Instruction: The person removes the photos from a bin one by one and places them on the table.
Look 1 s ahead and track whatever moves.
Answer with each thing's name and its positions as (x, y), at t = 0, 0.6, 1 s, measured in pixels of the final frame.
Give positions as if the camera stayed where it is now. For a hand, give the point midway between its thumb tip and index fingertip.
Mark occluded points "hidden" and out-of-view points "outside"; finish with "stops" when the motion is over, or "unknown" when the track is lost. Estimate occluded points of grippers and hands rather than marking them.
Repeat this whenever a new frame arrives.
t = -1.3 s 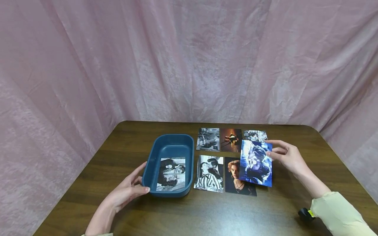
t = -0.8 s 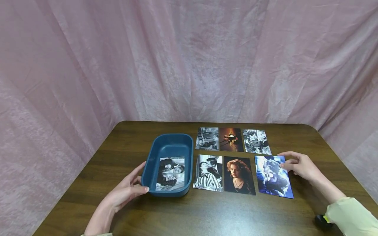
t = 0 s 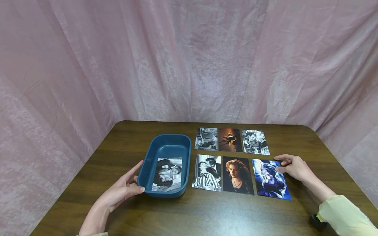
right hand: (272, 164) (251, 145) (220, 132)

